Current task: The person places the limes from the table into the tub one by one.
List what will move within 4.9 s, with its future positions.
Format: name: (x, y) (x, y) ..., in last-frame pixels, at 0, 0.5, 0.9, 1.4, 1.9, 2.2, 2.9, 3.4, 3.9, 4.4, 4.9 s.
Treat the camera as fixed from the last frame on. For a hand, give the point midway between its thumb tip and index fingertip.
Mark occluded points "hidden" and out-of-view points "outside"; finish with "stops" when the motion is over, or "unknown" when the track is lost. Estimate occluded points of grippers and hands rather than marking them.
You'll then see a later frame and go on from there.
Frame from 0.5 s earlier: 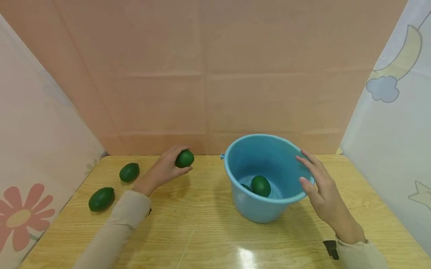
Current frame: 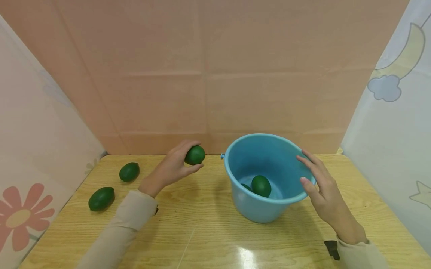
green lime: (195, 155) (200, 151) (205, 150) (215, 149) (228, 151) (236, 154) (245, 158) (252, 159) stops
left hand: (204, 156) (209, 154) (216, 152) (226, 151) (239, 153) (245, 156) (256, 160) (261, 162) stops

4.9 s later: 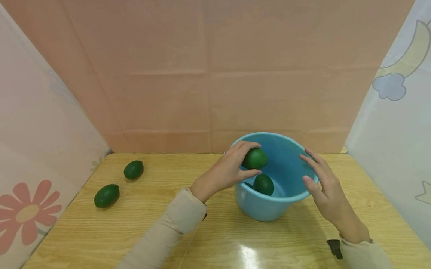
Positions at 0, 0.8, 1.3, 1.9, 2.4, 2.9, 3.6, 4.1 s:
green lime: (254, 158) (255, 162) (265, 179) stops
left hand: (265, 161) (266, 165) (264, 166) (262, 162) (248, 161) (235, 156) (219, 157) (211, 160)

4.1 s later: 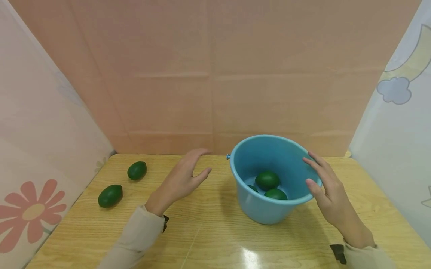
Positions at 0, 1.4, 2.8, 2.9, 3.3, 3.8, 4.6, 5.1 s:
left hand: (214, 162) (168, 170) (140, 179) (137, 180) (129, 182) (123, 186) (118, 192) (121, 196)

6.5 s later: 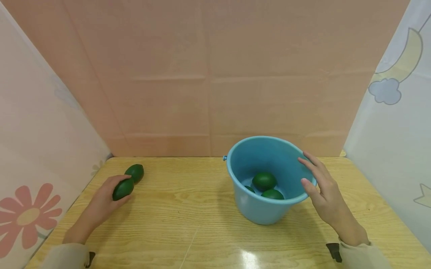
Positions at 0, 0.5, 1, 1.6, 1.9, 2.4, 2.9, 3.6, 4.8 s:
green lime: (123, 189) (135, 188) (148, 188) (163, 187) (171, 185) (183, 178) (198, 172) (224, 162) (249, 159)
left hand: (131, 189) (144, 189) (157, 189) (173, 189) (181, 187) (195, 180) (211, 175) (237, 167) (262, 163)

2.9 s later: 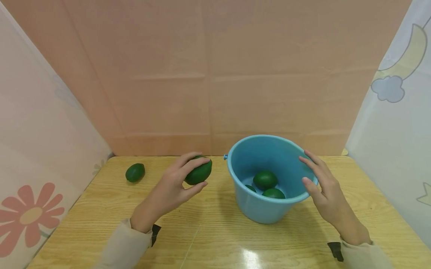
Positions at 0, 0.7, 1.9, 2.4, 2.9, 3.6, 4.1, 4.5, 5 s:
green lime: (198, 171) (224, 162) (249, 158) (252, 162) (252, 163) (249, 180) stops
left hand: (211, 175) (237, 167) (263, 162) (266, 164) (265, 164) (264, 163) (256, 160) (245, 160) (232, 162)

